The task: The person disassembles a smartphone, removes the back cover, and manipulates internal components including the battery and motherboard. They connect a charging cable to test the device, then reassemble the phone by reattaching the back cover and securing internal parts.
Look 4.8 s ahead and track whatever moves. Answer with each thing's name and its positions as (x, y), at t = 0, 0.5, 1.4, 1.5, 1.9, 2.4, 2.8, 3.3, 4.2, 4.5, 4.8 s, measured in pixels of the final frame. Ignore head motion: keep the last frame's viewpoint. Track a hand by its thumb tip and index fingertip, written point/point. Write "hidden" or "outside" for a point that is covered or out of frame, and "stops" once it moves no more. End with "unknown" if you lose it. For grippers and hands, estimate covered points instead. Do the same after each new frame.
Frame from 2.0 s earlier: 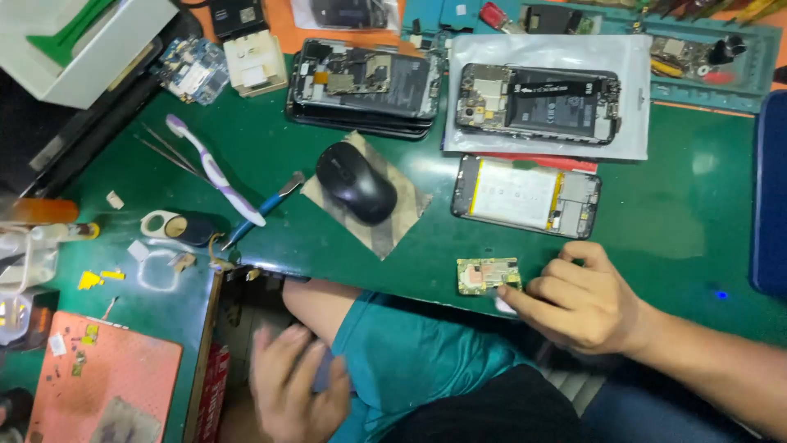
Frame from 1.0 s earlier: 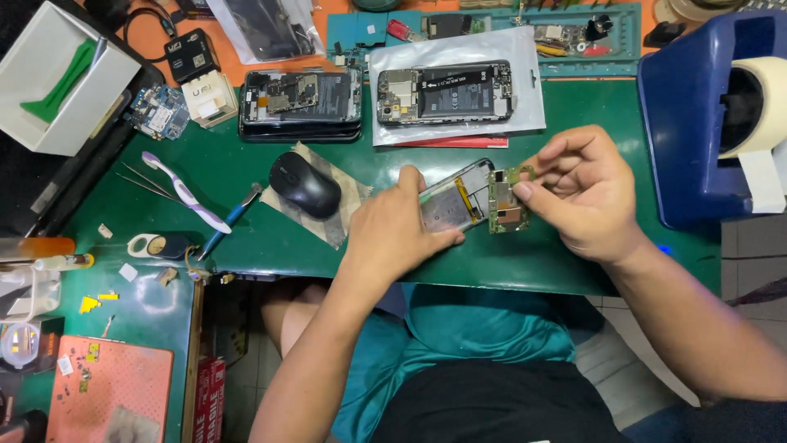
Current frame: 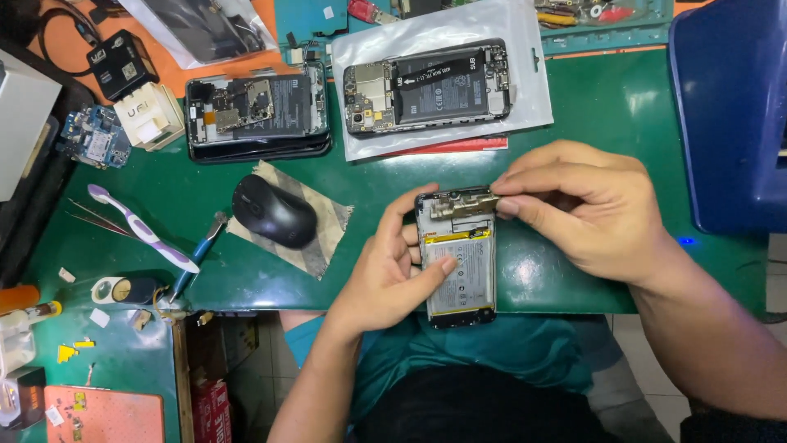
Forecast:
green phone motherboard: (465, 204) (451, 213) (449, 221) (449, 221) (447, 225) (444, 225) (452, 231) (456, 221) (455, 228) stops
left hand: (450, 263)/(434, 189) (441, 257)/(433, 191) (410, 230)/(439, 200) (408, 232)/(437, 202) (407, 232)/(437, 200) (403, 234)/(436, 199) (407, 236)/(446, 205) (417, 237)/(450, 205) stops
right hand: (499, 202)/(498, 189) (486, 207)/(488, 197) (487, 204)/(476, 191) (487, 202)/(476, 189) (489, 205)/(474, 197) (487, 214)/(475, 205) (489, 211)/(480, 201) (495, 205)/(496, 199) (493, 211)/(487, 204) (489, 215)/(482, 203) (487, 219)/(480, 206)

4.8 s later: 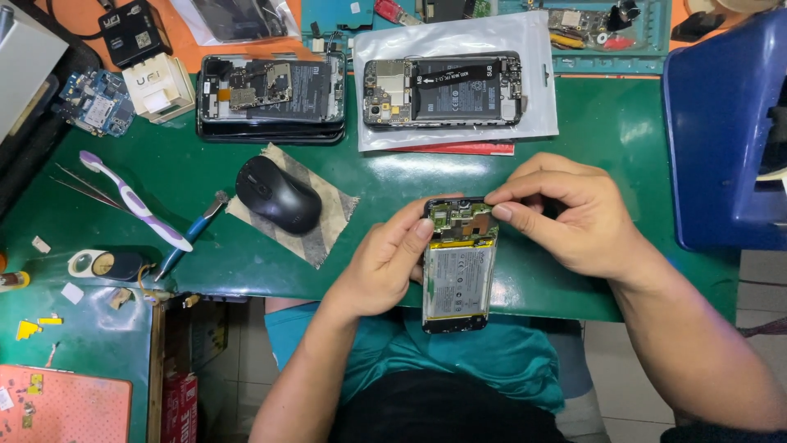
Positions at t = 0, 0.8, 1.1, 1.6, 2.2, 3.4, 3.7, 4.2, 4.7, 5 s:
opened smartphone with silver battery: (459, 266) (458, 258) (458, 257) (458, 259) (458, 261) (409, 438) outside outside outside outside
green phone motherboard: (461, 221) (459, 217) (459, 216) (459, 217) (461, 221) (405, 396) (395, 425) (402, 427) (404, 431) (379, 408)
left hand: (430, 222)/(459, 201) (422, 222)/(452, 198) (421, 221)/(450, 198) (431, 220)/(453, 204) (433, 220)/(434, 239) (375, 393)/(401, 360) (366, 425)/(391, 387) (368, 431)/(390, 401) (380, 442)/(395, 406) (357, 420)/(368, 383)
right hand: (498, 212)/(492, 199) (508, 232)/(505, 225) (506, 231)/(507, 228) (493, 209)/(494, 191) (494, 213)/(501, 203) (434, 392)/(436, 382) (424, 426)/(426, 422) (425, 417)/(423, 391) (425, 425)/(426, 399) outside/(407, 407)

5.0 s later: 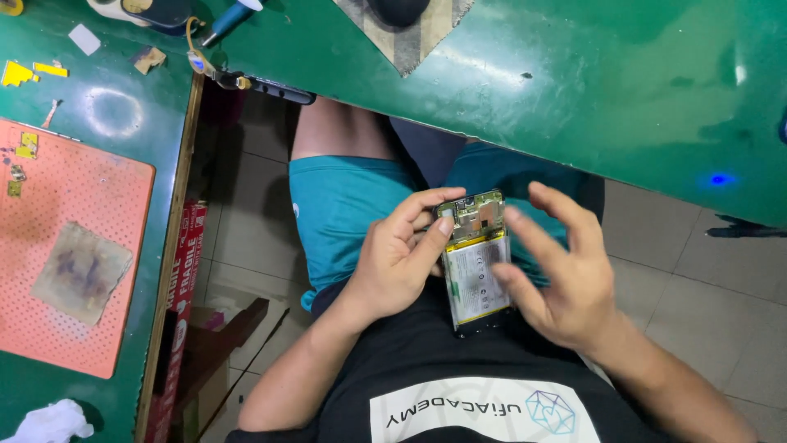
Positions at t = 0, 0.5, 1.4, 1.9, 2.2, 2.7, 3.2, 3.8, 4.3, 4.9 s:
opened smartphone with silver battery: (476, 262) (476, 267) (467, 274) (468, 277) (467, 277) (467, 277) (467, 279) (464, 276) (462, 281) (464, 321)
green phone motherboard: (473, 218) (474, 225) (464, 233) (467, 237) (465, 236) (463, 237) (465, 242) (456, 235) (439, 242) hidden
left hand: (450, 223)/(460, 196) (451, 232)/(465, 194) (441, 238)/(459, 209) (445, 242)/(462, 212) (438, 244)/(457, 212) (437, 249)/(455, 210) (439, 256)/(459, 218) (428, 244)/(445, 211) (433, 274)/(440, 236) (429, 324)/(433, 310)
right hand: (502, 268)/(513, 215) (468, 302)/(467, 253) (488, 306)/(494, 248) (493, 298)/(495, 248) (496, 302)/(490, 249) (482, 316)/(480, 255) (481, 313)/(481, 255) (475, 314)/(480, 246) (470, 340)/(482, 236) (475, 374)/(468, 259)

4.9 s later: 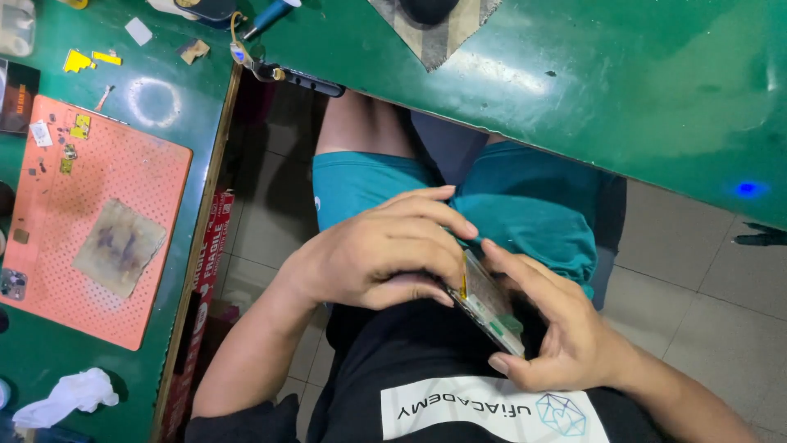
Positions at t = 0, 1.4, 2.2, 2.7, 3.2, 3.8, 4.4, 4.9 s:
left hand: (452, 299)/(456, 286) (496, 281)/(498, 272) stops
right hand: (493, 358)/(490, 245) (507, 303)/(495, 280) (509, 301)/(502, 287) (509, 301)/(482, 281) (509, 301)/(487, 283) (508, 301)/(489, 284) (508, 301)/(495, 289) (504, 303)/(483, 286)

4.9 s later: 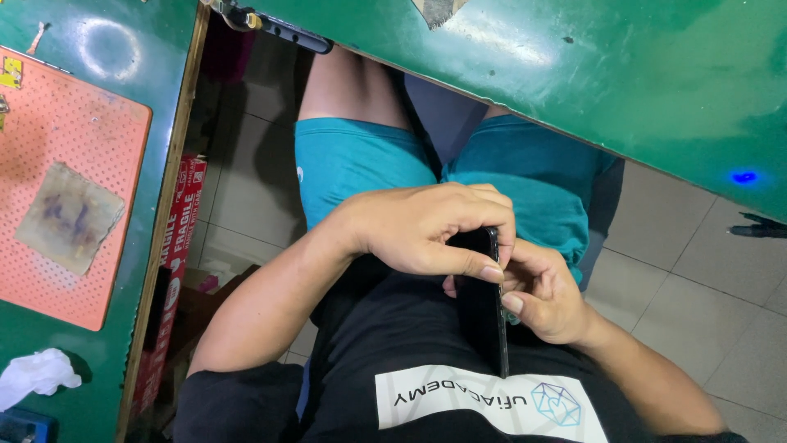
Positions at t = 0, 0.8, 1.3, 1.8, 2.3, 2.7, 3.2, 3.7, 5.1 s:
opened smartphone with silver battery: (483, 298) (483, 297) (475, 239) (485, 245) (547, 228) (520, 207) (518, 202) (531, 207) (495, 232)
braided multi-head charging cable with blue light: (761, 229) (761, 229) (761, 229) (761, 229) (761, 229) (761, 229) outside outside outside
left hand: (499, 279)/(497, 267) (498, 274)/(496, 262) (454, 231)/(457, 207) (451, 228)/(452, 210) (547, 251)/(564, 235) (532, 226)/(543, 218) (529, 219)/(544, 203) (549, 242)/(561, 203) (511, 262)/(538, 232)
right hand: (504, 298)/(479, 276) (505, 296)/(475, 271) (503, 285)/(471, 252) (509, 290)/(481, 266) (586, 278)/(573, 256) outside outside (733, 292)/(698, 275) (638, 292)/(631, 288)

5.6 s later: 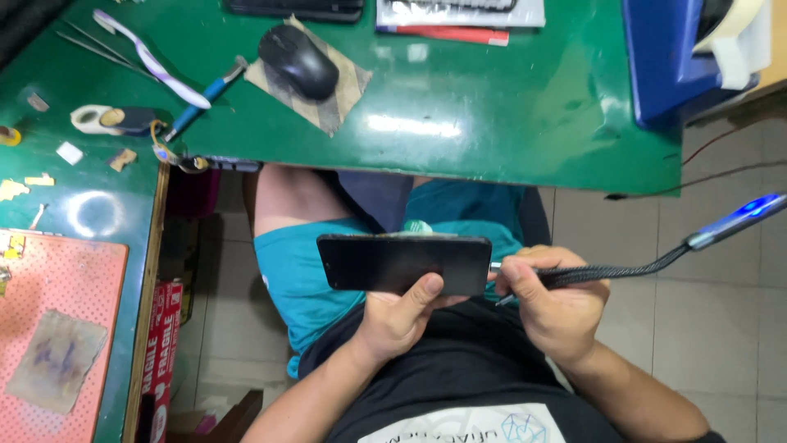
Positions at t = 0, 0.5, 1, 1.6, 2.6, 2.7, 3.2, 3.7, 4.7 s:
left hand: (439, 277)/(453, 255) (442, 281)/(455, 255) (443, 283)/(460, 259) (441, 286)/(462, 261) (444, 285)/(458, 263) (441, 286)/(444, 254) (443, 285)/(448, 256) (443, 285)/(459, 262) (444, 285)/(458, 273)
right hand: (508, 264)/(512, 265) (512, 268)/(505, 259) (506, 271)/(500, 264) (504, 274)/(500, 267) (501, 274)/(497, 271) stops

